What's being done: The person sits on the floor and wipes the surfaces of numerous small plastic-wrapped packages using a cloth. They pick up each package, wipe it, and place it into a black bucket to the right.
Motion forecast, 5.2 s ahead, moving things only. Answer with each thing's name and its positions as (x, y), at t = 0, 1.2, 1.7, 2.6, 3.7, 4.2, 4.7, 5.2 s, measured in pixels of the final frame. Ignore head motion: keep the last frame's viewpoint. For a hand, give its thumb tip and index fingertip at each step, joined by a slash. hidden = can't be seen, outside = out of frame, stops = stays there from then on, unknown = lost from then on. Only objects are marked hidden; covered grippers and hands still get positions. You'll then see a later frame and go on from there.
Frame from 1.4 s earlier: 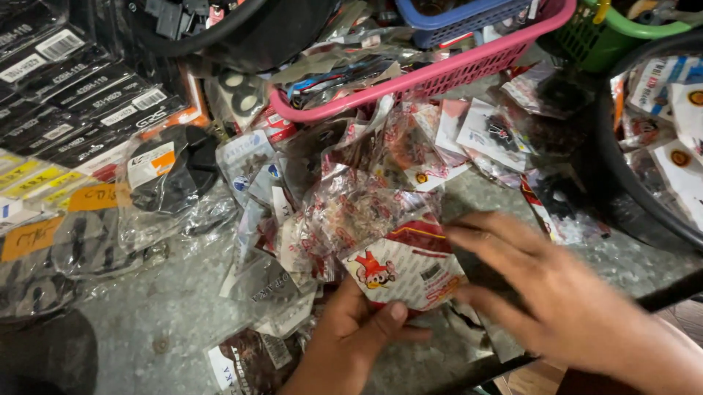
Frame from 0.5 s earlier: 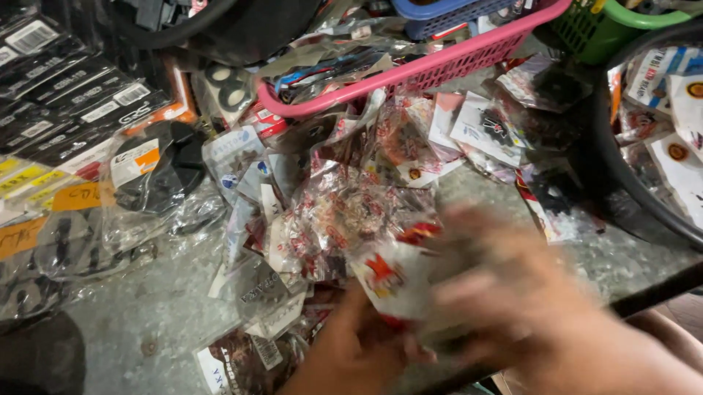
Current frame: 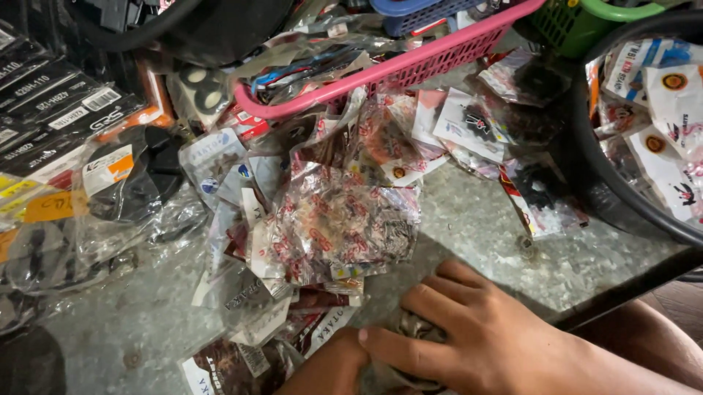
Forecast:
grey-brown wiping cloth: (421, 332) (465, 246) (465, 246) (465, 246) (436, 236) (439, 277) (425, 262) (428, 307)
red and white GRS sprocket packet: (543, 197) (543, 197) (544, 171) (449, 256) (394, 296) (388, 301) (415, 340) (408, 333)
left hand: (412, 383)/(431, 323) (343, 299)/(358, 269) (389, 341)/(398, 332) (398, 351)/(394, 277) (378, 332)/(389, 282) (377, 333)/(383, 275) (374, 350)/(389, 289) (376, 354)/(390, 281)
right hand: (400, 376)/(367, 330) (596, 264)/(578, 111) (530, 223)/(521, 159) (492, 249)/(480, 199) (454, 279)/(434, 220) (459, 313)/(414, 269) (398, 299)/(370, 257) (437, 311)/(426, 306)

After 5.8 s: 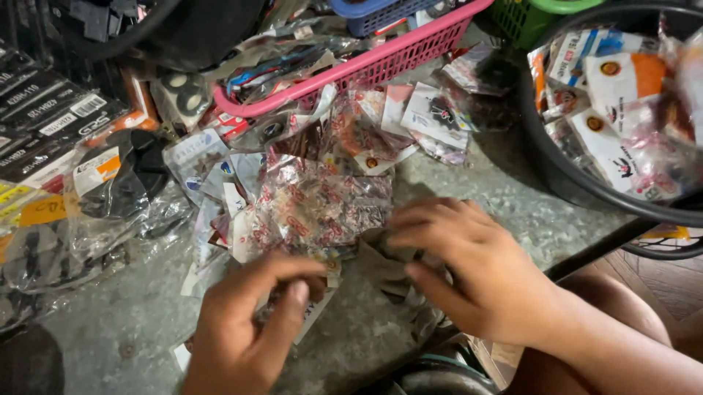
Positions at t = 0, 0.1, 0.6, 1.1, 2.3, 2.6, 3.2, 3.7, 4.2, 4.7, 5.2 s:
grey-brown wiping cloth: (395, 274) (395, 274) (392, 265) (443, 257) (384, 233) (406, 184) (362, 277) (391, 212) stops
dark brown Otaka sprocket packet: (189, 353) (202, 353) (239, 354) hidden (376, 297) (374, 270) (361, 313) (357, 292) (413, 309) hidden hidden
left hand: (302, 301)/(318, 278) (295, 338)/(301, 313) (233, 375)/(202, 327) unknown
right hand: (419, 271)/(398, 239) (417, 277)/(395, 231) (430, 325)/(383, 257) (464, 284)/(434, 233) (378, 251)/(358, 227) (441, 194)/(389, 151) (381, 309)/(362, 256) (414, 315)/(385, 272) (427, 301)/(424, 313) (448, 228)/(420, 198) (335, 257)/(296, 186)

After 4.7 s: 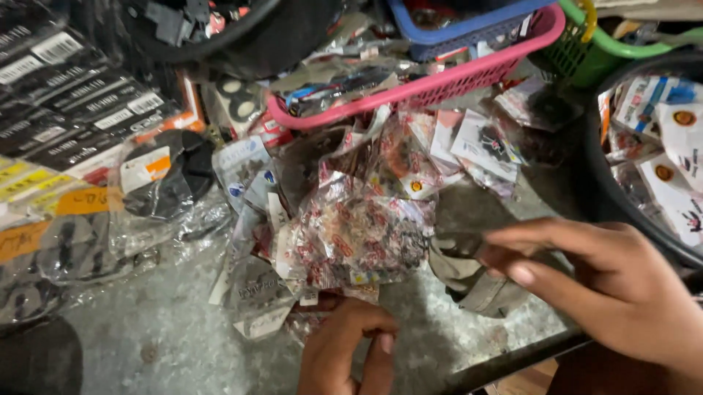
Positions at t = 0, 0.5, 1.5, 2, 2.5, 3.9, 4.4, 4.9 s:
grey-brown wiping cloth: (478, 276) (478, 276) (478, 276) (478, 276) (485, 259) (505, 298) (678, 213) hidden
red and white GRS sprocket packet: hidden hidden (422, 281) (397, 317) (399, 328) (413, 339) (415, 318) (418, 305)
clear plastic bag with red logos: (360, 236) (360, 236) (432, 195) (392, 229) (408, 254) (484, 327) (637, 210) (638, 181)
left hand: (386, 349)/(393, 337) (437, 387)/(432, 385) (411, 363)/(399, 274) (380, 320)/(391, 291) (378, 315)/(394, 299) (400, 331)/(430, 319) (401, 345)/(413, 307) (406, 369)/(417, 309)
right hand: (520, 280)/(490, 244) (383, 292)/(355, 215) (458, 259)/(440, 235) (452, 268)/(435, 288) (493, 278)/(480, 240) (532, 338)/(437, 266) (564, 260)/(573, 197) (654, 176)/(658, 127)

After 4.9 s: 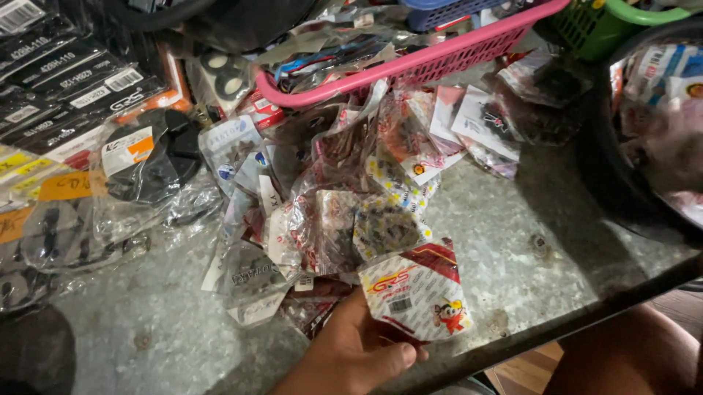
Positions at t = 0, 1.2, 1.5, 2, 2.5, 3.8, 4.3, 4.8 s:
grey-brown wiping cloth: hidden (407, 310) (416, 331) (488, 227) (482, 214) stops
red and white GRS sprocket packet: (415, 293) (390, 344) (392, 350) (425, 312) (422, 318) hidden hidden hidden
packet with yellow and blue dotted wrap: (388, 228) (388, 228) (388, 228) (388, 228) (388, 228) (388, 228) (373, 247) (384, 195)
left hand: (403, 360)/(414, 297) (421, 379)/(436, 325) (423, 387)/(433, 337) (415, 370)/(427, 314) (404, 362)/(404, 284) (379, 336)/(394, 323) (397, 345)/(407, 343) (389, 351)/(405, 347)
right hand: (666, 152)/(673, 98) (420, 347)/(372, 290) (401, 325)/(381, 288) (470, 249)/(460, 198) (455, 303)/(435, 286) (474, 271)/(458, 244) (403, 296)/(362, 216) (427, 221)/(393, 175)

